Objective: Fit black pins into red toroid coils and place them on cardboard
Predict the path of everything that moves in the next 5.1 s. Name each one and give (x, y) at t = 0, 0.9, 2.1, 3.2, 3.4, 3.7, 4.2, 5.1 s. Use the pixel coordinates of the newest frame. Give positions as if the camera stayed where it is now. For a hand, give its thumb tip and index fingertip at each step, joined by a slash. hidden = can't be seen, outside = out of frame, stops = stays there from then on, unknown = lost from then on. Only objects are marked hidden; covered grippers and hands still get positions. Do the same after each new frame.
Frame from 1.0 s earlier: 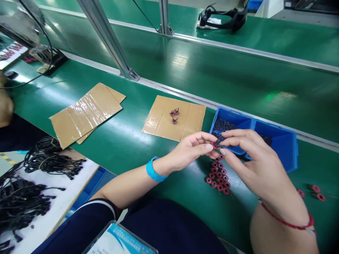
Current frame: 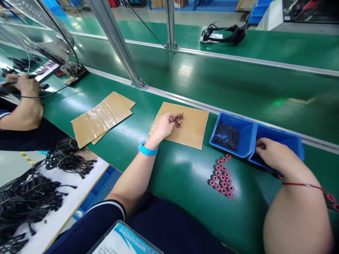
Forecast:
red toroid coil: (211, 183) (211, 181) (215, 150) (215, 149) (216, 150) (213, 146) (213, 150) (213, 145)
black pin: hidden hidden (220, 149) (220, 147) (220, 147) (222, 147) (229, 145) (244, 141)
left hand: (172, 124)/(174, 119) (208, 180)/(205, 174) (220, 156)/(216, 148) (216, 146)/(216, 148) (216, 147)/(216, 149) (213, 142)/(214, 144) (214, 141)/(215, 151) (213, 142)/(217, 141)
right hand: (255, 145)/(254, 148) (256, 143)/(254, 148) (219, 148)/(219, 151) (219, 147)/(217, 142) (216, 148)/(216, 151) (226, 146)/(225, 149) (218, 148)/(215, 147) (246, 136)/(250, 132)

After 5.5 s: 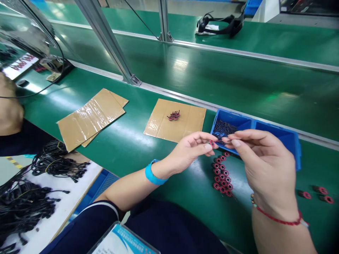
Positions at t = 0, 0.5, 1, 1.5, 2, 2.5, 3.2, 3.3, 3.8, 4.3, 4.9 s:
left hand: (215, 146)/(217, 140) (216, 149)/(217, 142) (216, 149)/(217, 141) (216, 150)/(218, 141) (217, 152)/(219, 143) (216, 149)/(217, 140) (216, 149)/(214, 141) (216, 150)/(214, 142) (218, 154)/(215, 145) (214, 148)/(213, 140) (217, 155)/(214, 135)
right hand: (231, 139)/(233, 135) (230, 140)/(233, 135) (229, 141)/(232, 137) (229, 141)/(231, 137) (226, 142)/(224, 137) (218, 144)/(217, 147) (219, 145)/(219, 136) (219, 144)/(218, 137) (220, 145)/(219, 145) (219, 146)/(207, 141) (215, 145)/(214, 147)

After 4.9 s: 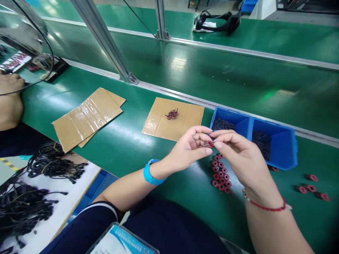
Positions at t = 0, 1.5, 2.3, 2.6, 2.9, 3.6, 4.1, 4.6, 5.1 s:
red toroid coil: (210, 145) (212, 143) (210, 147) (207, 140) (201, 132) (212, 144) (211, 146) (213, 148) (214, 147)
black pin: hidden hidden hidden hidden hidden (218, 143) (219, 143) (225, 143) (220, 146)
left hand: (215, 152)/(212, 133) (211, 143)/(213, 142) (210, 141)/(212, 148) (206, 135)/(209, 140) (201, 131)/(202, 130) (211, 143)/(214, 142) (213, 145)/(214, 143) stops
right hand: (213, 142)/(213, 145) (219, 140)/(216, 137) (213, 144)/(212, 148) (233, 125)/(229, 125) (215, 133)/(211, 133) (217, 143)/(215, 148) (229, 138)/(231, 137) (237, 143)/(236, 140) (227, 145)/(224, 142)

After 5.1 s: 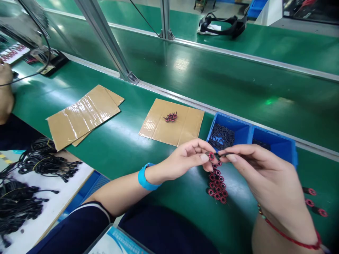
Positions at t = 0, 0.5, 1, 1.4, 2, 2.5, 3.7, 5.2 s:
red toroid coil: (212, 157) (214, 161) (215, 162) (210, 150) (203, 143) (205, 146) (206, 150) (164, 117)
black pin: (218, 156) (220, 156) (220, 157) (212, 144) (204, 135) (206, 139) hidden hidden
black pin: hidden hidden hidden hidden hidden (221, 137) (213, 146) hidden
left hand: (212, 157)/(213, 154) (213, 159)/(214, 158) (215, 160)/(215, 160) (211, 151)/(214, 146) (205, 143)/(204, 141) (208, 146)/(206, 144) (212, 157)/(208, 146) (162, 121)/(163, 116)
right hand: (226, 155)/(223, 152) (233, 150)/(232, 148) (230, 154)/(228, 151) (218, 139)/(215, 134) (216, 139)/(211, 138) (226, 137)/(219, 135) (226, 145)/(230, 138) unknown

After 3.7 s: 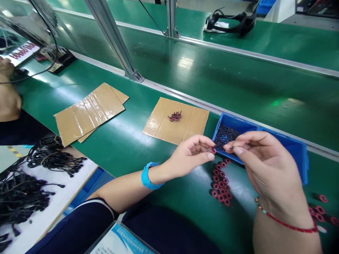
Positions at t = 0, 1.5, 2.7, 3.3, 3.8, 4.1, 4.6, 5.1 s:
red toroid coil: (212, 150) (168, 116) stops
red toroid coil: (214, 193) (214, 193) (220, 164) (217, 158) (218, 161) stops
black pin: hidden hidden (246, 155) (220, 153) (225, 155) (228, 157) (222, 154) (222, 156)
left hand: (218, 157)/(214, 147) (166, 120)/(167, 115) (224, 172)/(221, 163) (223, 163)/(216, 155) (224, 167)/(217, 158) (223, 166)/(215, 160) (224, 166)/(220, 160) (225, 167)/(220, 162)

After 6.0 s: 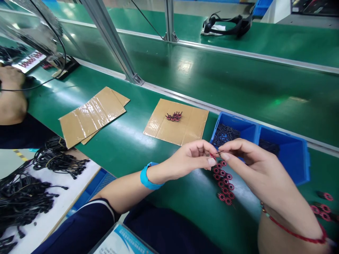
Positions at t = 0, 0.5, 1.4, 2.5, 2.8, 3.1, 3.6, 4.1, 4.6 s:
red toroid coil: (213, 157) (210, 152) (212, 151) (213, 152) (213, 151) (212, 152) (212, 152) (211, 153) (210, 150)
left hand: (221, 163)/(217, 157) (220, 157)/(216, 151) (215, 154)/(214, 142) (216, 154)/(211, 149) (213, 149)/(212, 150) (213, 149)/(212, 151) (216, 150)/(211, 150) (211, 145)/(217, 154) (211, 143)/(214, 152)
right hand: (220, 153)/(218, 152) (219, 150)/(215, 154) (214, 147)/(212, 151) (219, 150)/(218, 155) (221, 147)/(221, 151) (237, 140)/(236, 143) (221, 151)/(219, 155) (221, 147)/(217, 145) (235, 136)/(231, 137)

